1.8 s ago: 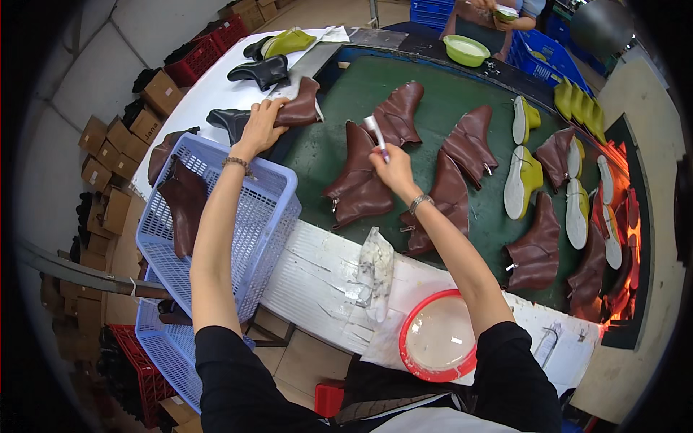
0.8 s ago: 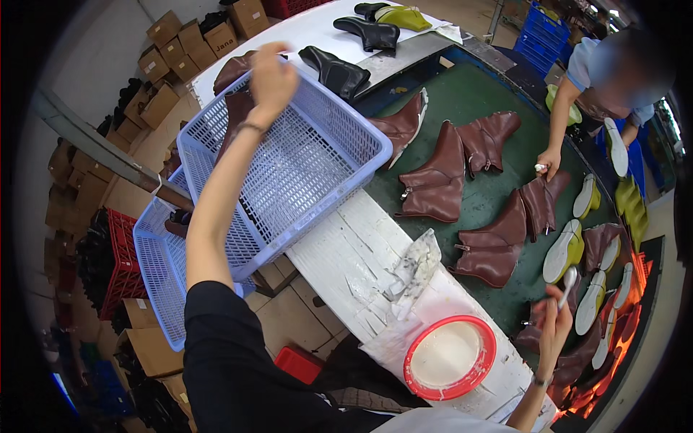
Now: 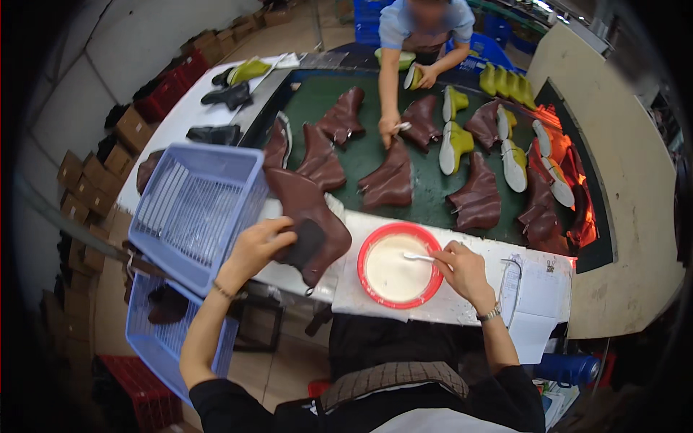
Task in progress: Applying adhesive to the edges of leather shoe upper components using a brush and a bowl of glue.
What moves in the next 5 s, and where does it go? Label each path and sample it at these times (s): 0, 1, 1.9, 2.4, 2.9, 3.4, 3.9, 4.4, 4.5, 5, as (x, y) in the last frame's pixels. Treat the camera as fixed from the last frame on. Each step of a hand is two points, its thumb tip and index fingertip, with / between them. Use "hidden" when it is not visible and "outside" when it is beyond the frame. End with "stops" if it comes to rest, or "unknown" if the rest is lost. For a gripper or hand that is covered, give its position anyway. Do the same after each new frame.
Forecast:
white and purple toothbrush: (424, 258) (422, 256) (428, 263) (426, 256) (422, 252) (398, 294) (426, 247) (412, 249) (406, 248) (375, 250)
brown leather boot upper: (310, 222) (344, 289) (298, 244) (330, 243) (355, 236) (355, 222) (317, 267) (338, 279) (346, 285) (394, 309)
left hand: (275, 243)/(285, 238) (340, 280)/(345, 259) (305, 289)/(276, 232) (303, 284)/(304, 245) (336, 277)/(314, 246) (340, 255)/(324, 238) (281, 296)/(284, 282) (302, 295)/(307, 279) (308, 296)/(313, 279) (336, 327)/(357, 308)
right hand: (438, 264)/(437, 257) (434, 257)/(434, 247) (436, 268)/(437, 262) (436, 263)/(436, 254) (427, 258)/(430, 246) (412, 296)/(411, 286) (433, 253)/(434, 246) (424, 250)/(425, 243) (421, 249)/(421, 240) (396, 249)/(393, 239)

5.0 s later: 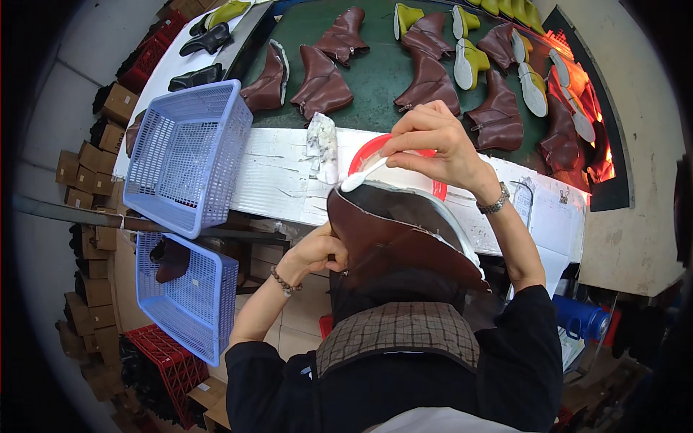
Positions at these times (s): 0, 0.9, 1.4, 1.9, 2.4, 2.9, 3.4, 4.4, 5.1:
white and purple toothbrush: (374, 168) (486, 173) (497, 178) (501, 166) (492, 155) (479, 160) (443, 187) (460, 173) (400, 191)
brown leather boot upper: (401, 238) (299, 26) (312, 18) stops
brown leather boot upper: (170, 260) (170, 260) (170, 260) (170, 260) (186, 253) (208, 248) (283, 165) (299, 187) (329, 194)
left hand: (338, 261)/(360, 239) (295, 39)/(302, 39) (256, 16)/(248, 3) (168, 141)/(166, 130) (169, 257)/(167, 256) (191, 283)/(179, 262) (244, 194)/(238, 167) (291, 177)/(283, 156) (320, 178)/(317, 156)
right hand: (398, 166)/(394, 154) (482, 184)/(478, 186) (494, 188)/(490, 188) (498, 174)/(491, 182) (485, 168)/(482, 174) (481, 173)/(474, 174) (450, 190)/(451, 184) (465, 182)/(466, 174) (413, 191)/(413, 180)

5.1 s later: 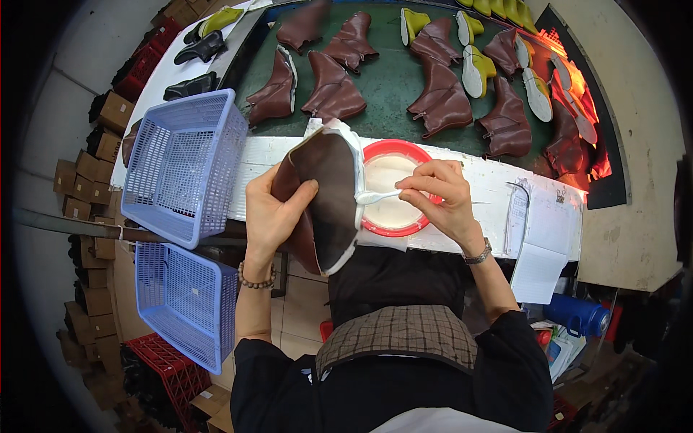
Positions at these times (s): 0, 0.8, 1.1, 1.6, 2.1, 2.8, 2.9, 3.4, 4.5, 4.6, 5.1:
white and purple toothbrush: (392, 195) (422, 179) (413, 147) (394, 210) (417, 186) (381, 165) (380, 162) (347, 170) (435, 186) (440, 182) (434, 163)
brown leather boot upper: (323, 200) (304, 178) (346, 191) (317, 135) (291, 183) (323, 217) (329, 221) (366, 236) (210, 72) (211, 55) (246, 77)
left hand: (313, 185)/(309, 164) (296, 224)/(271, 178) (324, 247)/(298, 197) (320, 194)/(275, 170) (276, 242)/(265, 198) (291, 259)/(309, 225) (296, 262)/(314, 229) (312, 262)/(346, 224) (199, 101)/(213, 85) (209, 80)/(199, 63) (233, 101)/(240, 69)
right hand: (405, 195)/(404, 184) (429, 183)/(430, 175) (421, 157)/(423, 146) (410, 211)/(410, 198) (426, 179)/(427, 175) (402, 166)/(401, 155) (399, 164)/(398, 153) (369, 163)/(367, 151) (453, 180)/(451, 174) (458, 163)/(457, 153) (324, 102)/(328, 85)

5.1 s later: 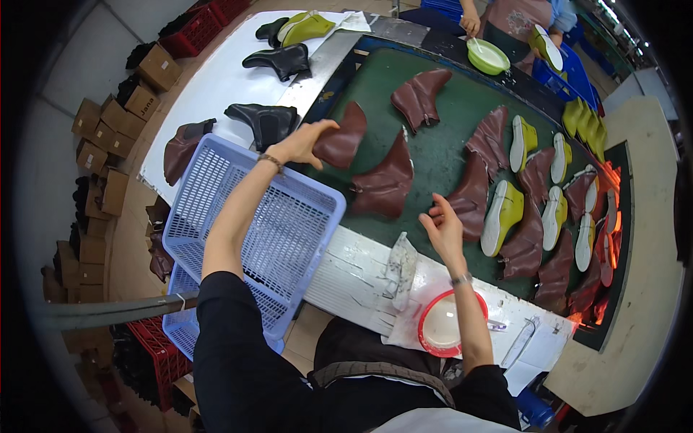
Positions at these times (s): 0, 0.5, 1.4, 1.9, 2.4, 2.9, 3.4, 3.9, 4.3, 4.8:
white and purple toothbrush: (495, 325) hidden hidden hidden hidden (491, 331) (482, 357) (467, 366) (476, 336) (484, 350)
brown leather boot upper: (185, 149) (185, 149) (202, 67) (359, 197) (352, 310) (380, 342) (399, 345) (405, 335) (360, 280) (389, 286)
left hand: (321, 164)/(338, 127) (312, 129)/(320, 110) (170, 101)/(175, 96) (288, 189)/(293, 154) (367, 324)/(354, 287) (391, 345)/(395, 330) (419, 349)/(424, 331) (422, 331)/(424, 315) (371, 297)/(351, 251) (374, 326)/(377, 302)
right hand: (425, 219)/(433, 200) (343, 153)/(339, 135) (410, 155)/(409, 134) (408, 203)/(402, 184) (472, 316)/(472, 303) (491, 322)/(495, 311) (481, 334)/(485, 329) (464, 345)/(469, 341) (478, 322)/(480, 318) (482, 337)/(485, 332)

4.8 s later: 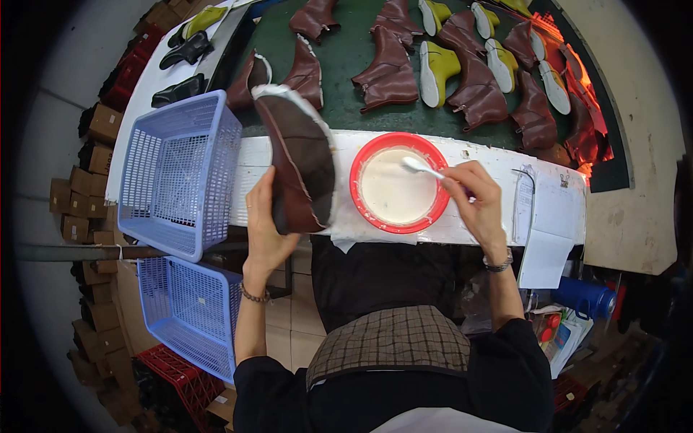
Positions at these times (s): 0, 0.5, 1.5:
white and purple toothbrush: (432, 172) (445, 139) (424, 177)
brown leather boot upper: (298, 162) (372, 172) (296, 196)
left hand: (299, 217)/(271, 168) (352, 241)/(328, 182) (261, 262)/(258, 204)
right hand: (443, 184)/(444, 175) (456, 150)/(459, 136) (437, 175)/(436, 171)

